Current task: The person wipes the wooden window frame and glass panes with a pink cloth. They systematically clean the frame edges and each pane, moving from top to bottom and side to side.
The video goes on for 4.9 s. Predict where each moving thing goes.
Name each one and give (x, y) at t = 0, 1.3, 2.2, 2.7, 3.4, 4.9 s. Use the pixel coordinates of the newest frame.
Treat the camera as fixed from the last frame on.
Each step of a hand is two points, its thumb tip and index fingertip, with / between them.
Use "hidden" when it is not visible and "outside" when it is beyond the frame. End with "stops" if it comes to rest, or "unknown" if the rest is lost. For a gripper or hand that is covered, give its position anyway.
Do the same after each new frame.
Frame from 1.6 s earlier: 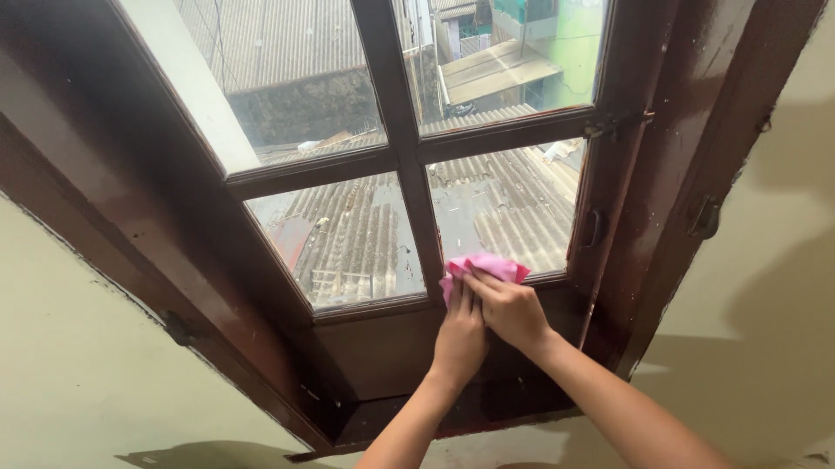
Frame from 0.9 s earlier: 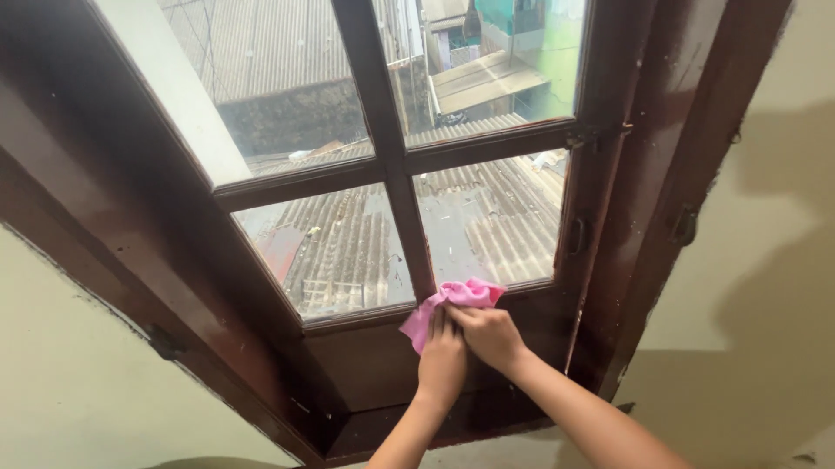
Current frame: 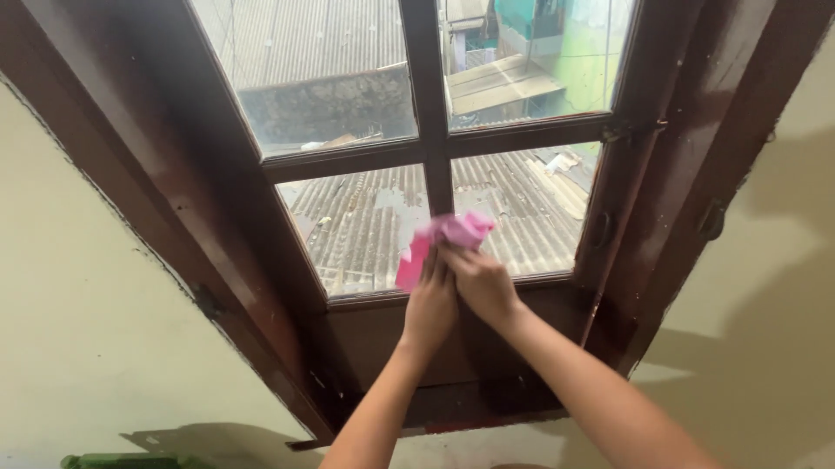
pink cloth: (442, 244) (427, 298) (406, 248) (378, 223) (399, 297) (343, 187)
left hand: (456, 288)/(457, 255) (438, 335)/(439, 311) (406, 295)/(414, 267) (406, 269)/(404, 231) (414, 330)/(420, 307) (366, 246)/(359, 207)
right hand: (456, 261)/(435, 249) (440, 315)/(419, 305) (406, 273)/(389, 258) (392, 239)/(369, 226) (419, 317)/(403, 299) (349, 216)/(322, 194)

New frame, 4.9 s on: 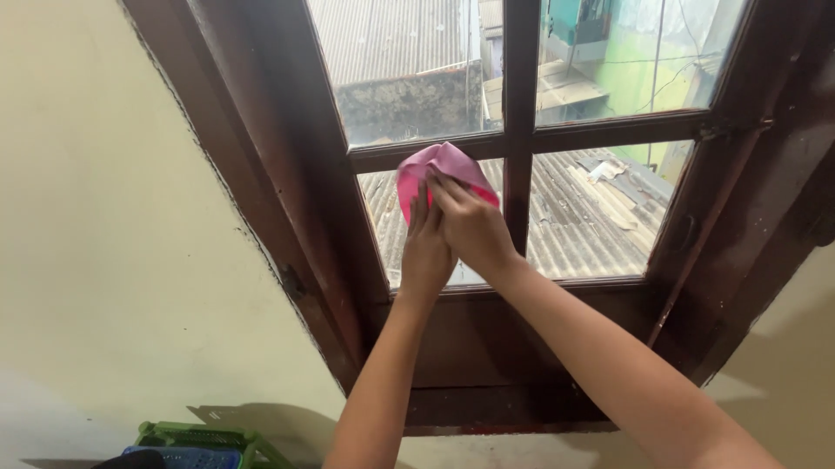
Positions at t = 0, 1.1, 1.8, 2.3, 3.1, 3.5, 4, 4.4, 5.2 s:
pink cloth: (440, 173) (417, 179) (417, 274) (385, 196) (373, 218) (375, 221) (398, 280) (327, 179) (364, 281)
left hand: (454, 233)/(451, 194) (415, 237)/(419, 197) (417, 306)/(424, 293) (382, 246)/(386, 214) (393, 260)/(391, 226) (383, 264)/(385, 238) (402, 323)/(410, 290) (338, 226)/(330, 190) (376, 332)/(381, 307)
right hand: (445, 201)/(423, 178) (425, 207)/(401, 194) (421, 290)/(403, 278) (380, 221)/(366, 210) (380, 237)/(364, 224) (385, 243)/(363, 230) (390, 299)/(365, 280) (311, 201)/(282, 177) (362, 306)/(354, 301)

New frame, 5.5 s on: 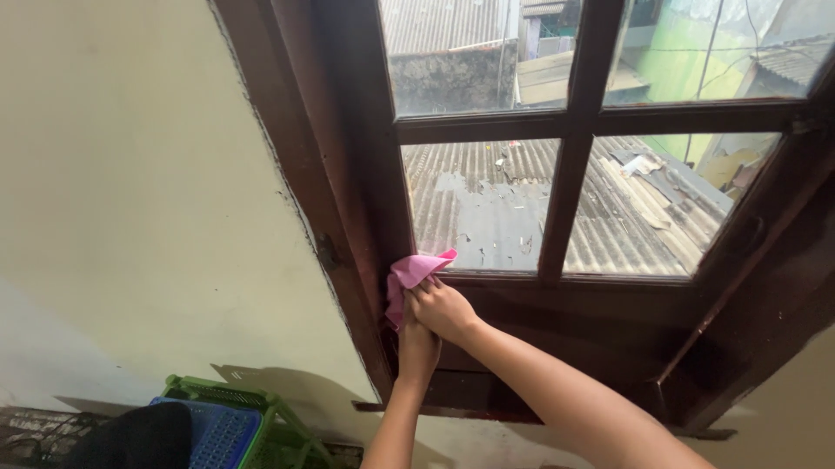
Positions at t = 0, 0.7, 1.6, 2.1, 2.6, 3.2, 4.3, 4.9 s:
pink cloth: (415, 275) (520, 284) (587, 278) (646, 282) (707, 285) (742, 278) (809, 218) (810, 191)
left hand: (424, 319)/(421, 298) (530, 331)/(531, 303) (617, 329)/(600, 300) (662, 328)/(658, 302) (722, 333)/(724, 304) (742, 311)/(764, 291) (787, 268)/(823, 229) (803, 244)/(827, 214)
right hand: (411, 299)/(402, 290) (533, 300)/(516, 288) (602, 290)/(588, 281) (663, 293)/(648, 283) (725, 309)/(711, 285) (751, 313)/(757, 278) (814, 252)/(803, 213) (816, 226)/(809, 192)

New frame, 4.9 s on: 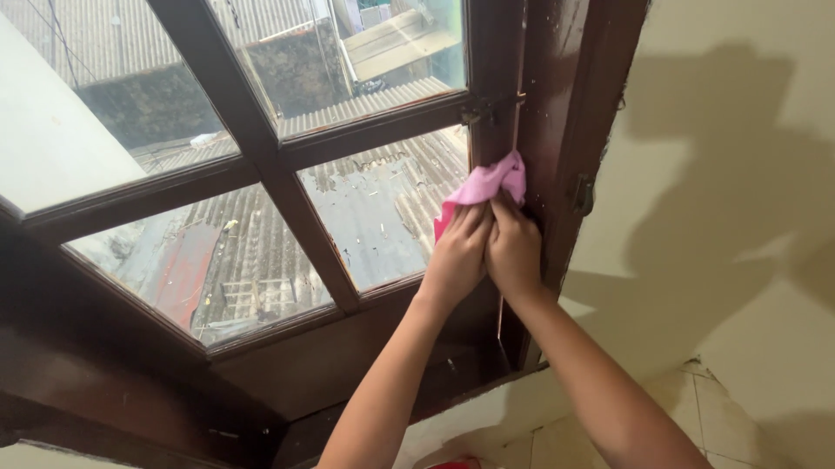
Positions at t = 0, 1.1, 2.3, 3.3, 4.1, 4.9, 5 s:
pink cloth: (485, 186) (480, 261) (481, 194) (451, 250) (448, 173) (464, 192) (471, 160)
left hand: (495, 237)/(502, 206) (495, 298)/(501, 269) (490, 249)/(498, 213) (450, 291)/(460, 269) (451, 207)/(457, 177) (465, 241)/(469, 203) (462, 207)/(465, 171)
right hand: (500, 217)/(486, 187) (507, 287)/(492, 256) (504, 228)/(478, 192) (468, 270)/(453, 245) (460, 190)/(444, 161) (476, 221)/(458, 192) (467, 188)/(451, 156)

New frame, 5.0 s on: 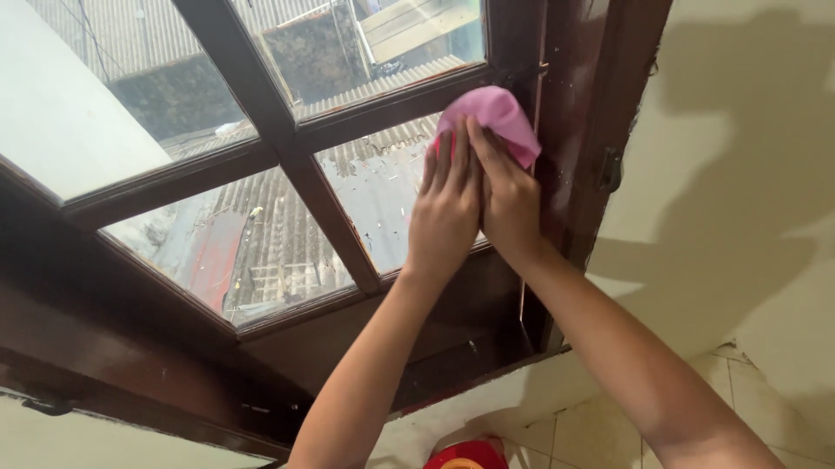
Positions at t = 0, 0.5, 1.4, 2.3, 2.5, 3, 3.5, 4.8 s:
pink cloth: (485, 125) (480, 237) (443, 89) (282, 163) (274, 168) (214, 194) (128, 218) (167, 380)
left hand: (476, 176)/(479, 138) (473, 262)/(479, 240) (429, 134)/(443, 96) (253, 214)/(267, 179) (234, 219)/(250, 186) (145, 261)/(169, 233) (71, 292)/(93, 257) (209, 421)/(201, 407)
right hand: (481, 155)/(464, 121) (493, 249)/(472, 229) (426, 122)/(439, 79) (281, 185)/(240, 154) (267, 191)/(235, 160) (225, 205)/(167, 193) (177, 231)/(79, 227) (150, 417)/(137, 419)

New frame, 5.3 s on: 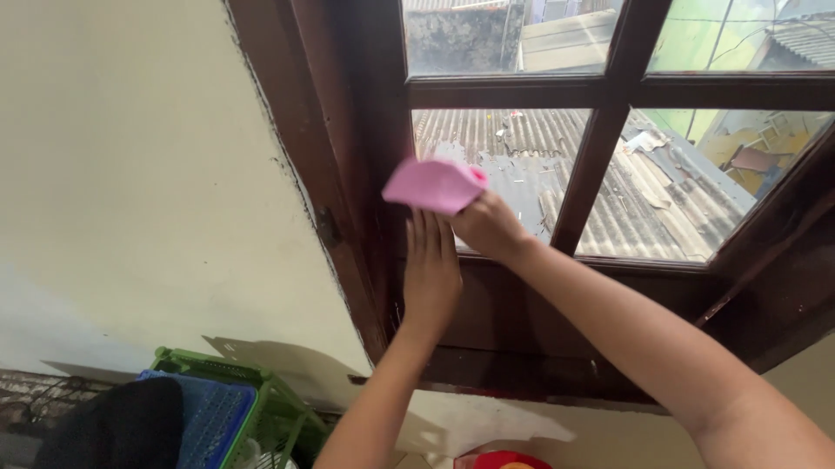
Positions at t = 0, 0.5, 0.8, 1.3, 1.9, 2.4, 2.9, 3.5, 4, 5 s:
pink cloth: (433, 186) (447, 190) (453, 249) (461, 160) (496, 232) (488, 162) (473, 182) (489, 170) (493, 187) (518, 230)
left hand: (443, 246)/(441, 210) (443, 243)/(446, 221) (454, 298)/(462, 274) (444, 223)/(459, 182) (475, 293)/(486, 249) (465, 216)/(489, 167) (461, 226)/(482, 178) (489, 223)/(483, 166) (498, 224)/(501, 185) (500, 262)/(510, 228)
right hand: (436, 196)/(436, 203) (439, 189)/(447, 196) (457, 229)/(464, 234) (457, 162)/(464, 168) (485, 235)/(493, 239) (504, 165)/(501, 177) (502, 188)/(505, 186) (496, 200)/(483, 153) (516, 195)/(498, 181) (526, 247)/(516, 235)

